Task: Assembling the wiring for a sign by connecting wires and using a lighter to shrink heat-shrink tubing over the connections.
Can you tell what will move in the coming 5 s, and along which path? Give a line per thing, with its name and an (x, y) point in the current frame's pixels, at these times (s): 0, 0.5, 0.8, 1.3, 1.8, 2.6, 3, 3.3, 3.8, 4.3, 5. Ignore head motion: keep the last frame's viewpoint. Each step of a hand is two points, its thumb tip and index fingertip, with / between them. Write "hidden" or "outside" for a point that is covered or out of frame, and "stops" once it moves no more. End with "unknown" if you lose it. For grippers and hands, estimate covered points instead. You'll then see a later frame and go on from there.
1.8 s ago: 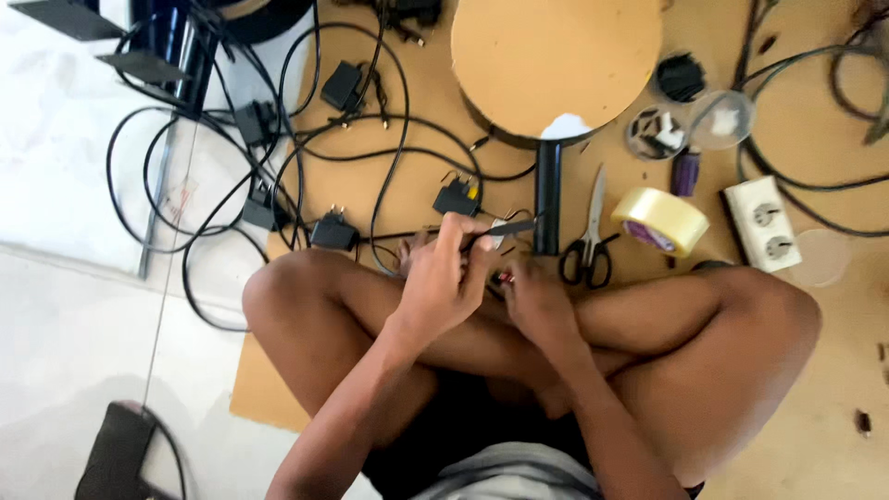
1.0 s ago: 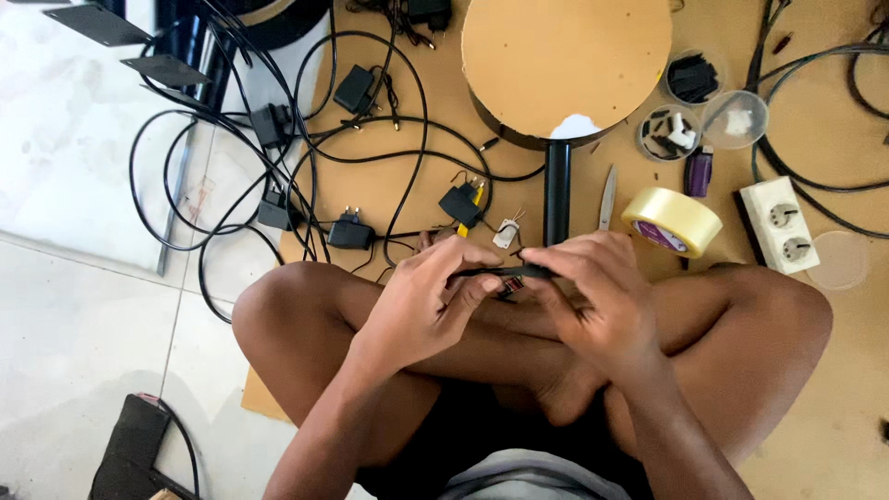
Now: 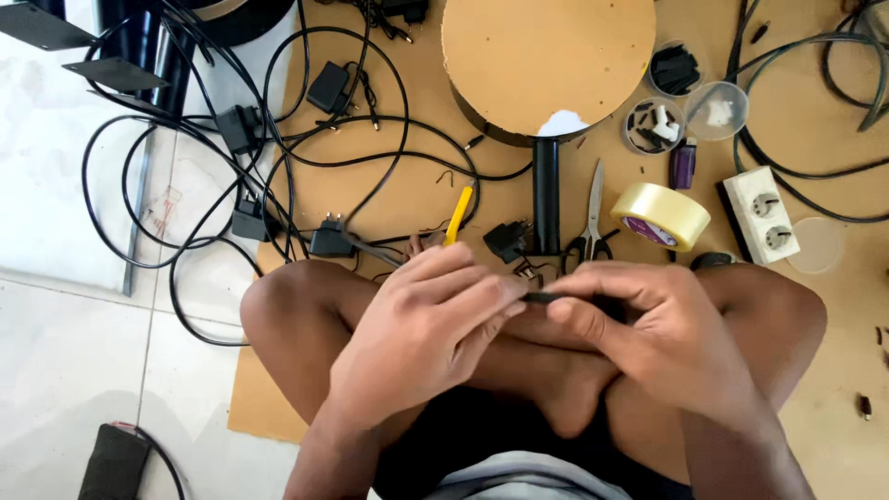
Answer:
black cable with heat-shrink tubing: (545, 297) (516, 281) (519, 275) (539, 242) (510, 226) (505, 223) (507, 219) (512, 218) (519, 220) (532, 233) (533, 239)
black patterned lighter: (509, 289) (509, 289) (509, 289) (509, 289) (502, 290) (498, 291) (506, 288) (509, 290) (528, 281) (528, 281) (513, 273)
left hand: (520, 301)/(520, 297) (496, 282)/(499, 284) (503, 272)/(508, 273) (507, 254)/(511, 247) (490, 233)/(496, 222) (475, 234)/(480, 228) (468, 233)/(478, 230) (468, 243)/(477, 234) (483, 243)/(486, 234) (494, 257)/(496, 243) (493, 262)/(488, 253)
right hand: (551, 306)/(537, 303) (539, 285)/(535, 271) (537, 292)/(531, 270) (531, 268)/(569, 198) (517, 291)/(514, 271) (501, 293)/(495, 248) (509, 280)/(490, 254) (500, 289)/(503, 274) (519, 274)/(503, 284) (529, 257)/(510, 294) (528, 255)/(499, 272)

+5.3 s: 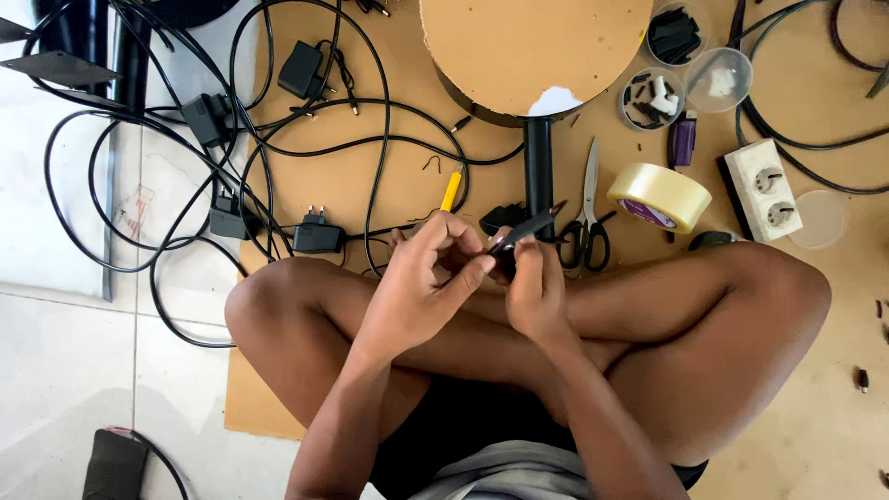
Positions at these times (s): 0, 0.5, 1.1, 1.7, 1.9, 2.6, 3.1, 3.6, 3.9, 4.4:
black cable with heat-shrink tubing: (525, 229) (528, 228) (526, 226) (505, 227) (505, 226) (518, 252) (522, 274) (522, 286) (524, 282) (529, 279)
black patterned lighter: (506, 261) (505, 261) (506, 258) (587, 286) (620, 248) (611, 251) (627, 278) (624, 297) (625, 293) (599, 303)
left hand: (484, 260)/(478, 249) (487, 262)/(479, 250) (484, 261)/(476, 251) (475, 238)/(478, 232) (476, 242)/(474, 235) (481, 253)/(489, 264) (485, 269)/(499, 264) (542, 287)/(533, 270) (539, 287)/(538, 269) (540, 281)/(543, 264)
right hand: (522, 238)/(496, 274) (524, 231)/(502, 271) (532, 232)/(505, 268) (619, 299)/(549, 272) (606, 255)/(597, 217) (570, 244)/(560, 246) (576, 262)/(569, 259) (572, 273)/(563, 268) (569, 266)/(567, 259) (576, 270)/(560, 266)

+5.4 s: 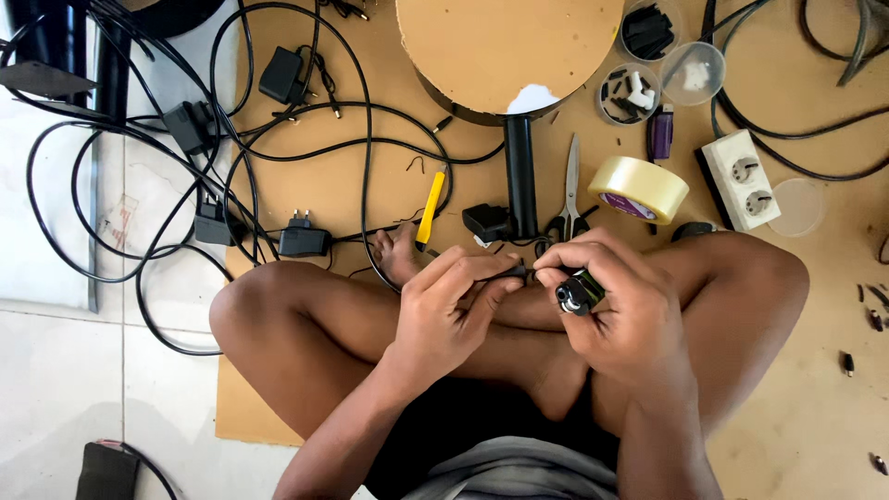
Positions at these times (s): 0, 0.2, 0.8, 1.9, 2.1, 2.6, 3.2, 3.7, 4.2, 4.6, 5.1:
black patterned lighter: (578, 292) (578, 294) (582, 296) (574, 292) (578, 296) (577, 287) (574, 284) (570, 286) (569, 280) (561, 283) (558, 287)
left hand: (516, 279)/(509, 266) (516, 276)/(510, 266) (518, 278)/(509, 276) (524, 277)/(524, 267) (519, 275)/(521, 263) (515, 278)/(518, 268) (516, 265)/(519, 254) (516, 265)/(517, 249) (491, 266)/(513, 266) (488, 268)/(514, 256) (498, 269)/(506, 259)
right hand: (553, 271)/(546, 269) (553, 268)/(545, 270) (561, 264)/(549, 271) (540, 262)/(541, 270) (538, 265)/(540, 270) (537, 265)/(529, 267) (529, 256)/(528, 254) (532, 255)/(528, 252) stops

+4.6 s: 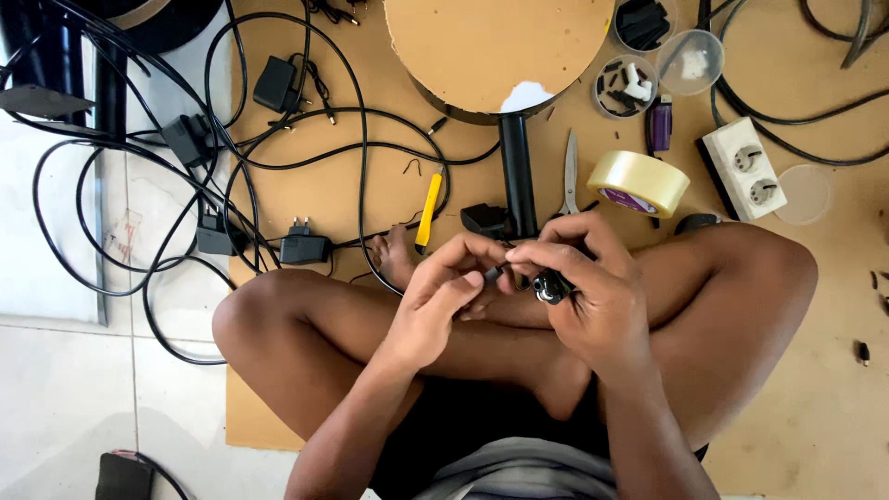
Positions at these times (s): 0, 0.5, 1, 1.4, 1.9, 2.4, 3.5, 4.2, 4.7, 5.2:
black cable with heat-shrink tubing: (490, 275) (496, 275) (496, 273) (496, 276) (470, 291) stops
black patterned lighter: (553, 285) (551, 289) (557, 291) (574, 276) (572, 276) (538, 319) (506, 296) (577, 271) (581, 258) (535, 329)
left hand: (480, 272)/(506, 258) (490, 272)/(498, 262) (487, 267)/(492, 251) (491, 271)/(506, 265) (457, 264)/(507, 269) (442, 247)/(504, 269) (438, 247)/(510, 273) (414, 251)/(513, 259) (425, 247)/(508, 262) (435, 247)/(509, 267)
right hand: (526, 253)/(511, 255) (528, 255)/(513, 257) (520, 258)/(509, 256) (523, 255)/(519, 251) (518, 253)/(529, 216) (544, 309)/(535, 353) (523, 289)/(519, 260) (517, 258)/(517, 250) (549, 252)/(556, 225) (524, 334)/(507, 291)

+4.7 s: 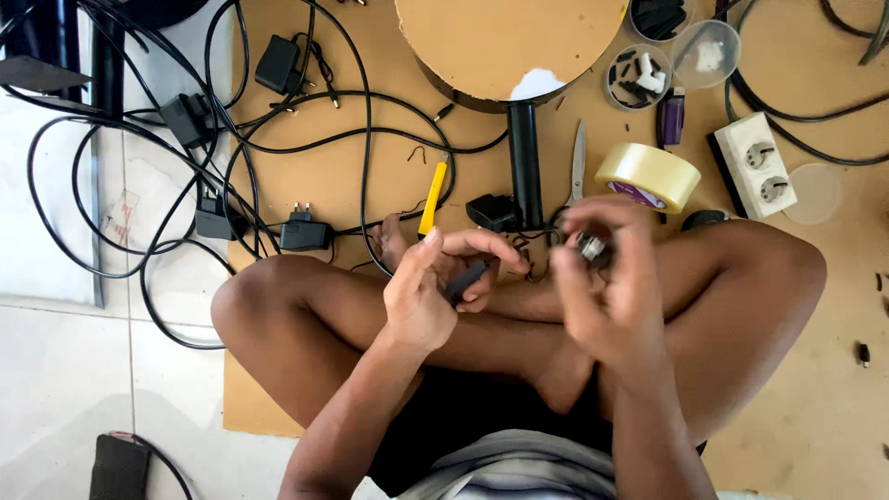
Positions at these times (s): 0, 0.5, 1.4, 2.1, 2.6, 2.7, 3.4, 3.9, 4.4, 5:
black cable with heat-shrink tubing: (468, 278) (473, 277) (470, 280) (469, 280) (469, 276) (468, 276) (477, 285) (474, 285) (477, 290) (496, 288)
black patterned lighter: (593, 249) (543, 321) (528, 307) (528, 307) (533, 310) (540, 303) (528, 302) (592, 303) (583, 265) (588, 279)
left hand: (431, 234)/(515, 251) (443, 234)/(518, 257) (440, 233)/(517, 257) (438, 230)/(516, 256) (430, 230)/(515, 256) (433, 230)/(515, 255) (446, 227)/(524, 260) (440, 229)/(521, 263) (479, 266)/(528, 270) (506, 269)/(525, 292)
right hand: (560, 243)/(569, 214) (531, 325)/(515, 281) (517, 317)/(516, 279) (519, 314)/(516, 277) (523, 321)/(536, 268) (534, 321)/(545, 254) (536, 288)/(498, 260) (562, 279)/(550, 253) (540, 268)/(536, 247) (543, 263)/(533, 265)

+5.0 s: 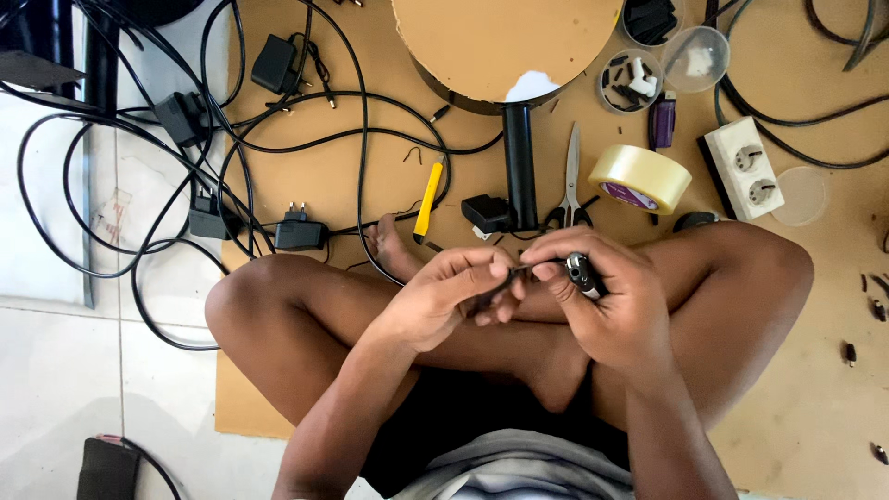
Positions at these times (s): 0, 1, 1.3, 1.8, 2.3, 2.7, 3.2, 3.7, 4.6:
black cable with heat-shrink tubing: (492, 285) (505, 279) (494, 290) (498, 293) (489, 273) (476, 284) (482, 294) (486, 299) (486, 303)
black patterned lighter: (583, 275) (574, 283) (573, 283) (558, 289) (584, 297) (532, 294) (542, 292) (521, 282) (520, 287)
left hand: (502, 266)/(520, 288) (517, 272)/(518, 282) (496, 256)/(529, 278) (499, 248)/(538, 223) (485, 224)/(527, 209) (474, 223)/(521, 236) (455, 293)/(537, 246) (452, 296)/(541, 244) (456, 297)/(546, 248)
right hand: (538, 259)/(529, 261) (528, 263)/(523, 265) (526, 268)/(521, 265) (538, 271)/(503, 243) (551, 284)/(537, 288) (512, 305)/(516, 290) (561, 278)/(519, 294) (542, 262)/(512, 300) (529, 269)/(504, 283)

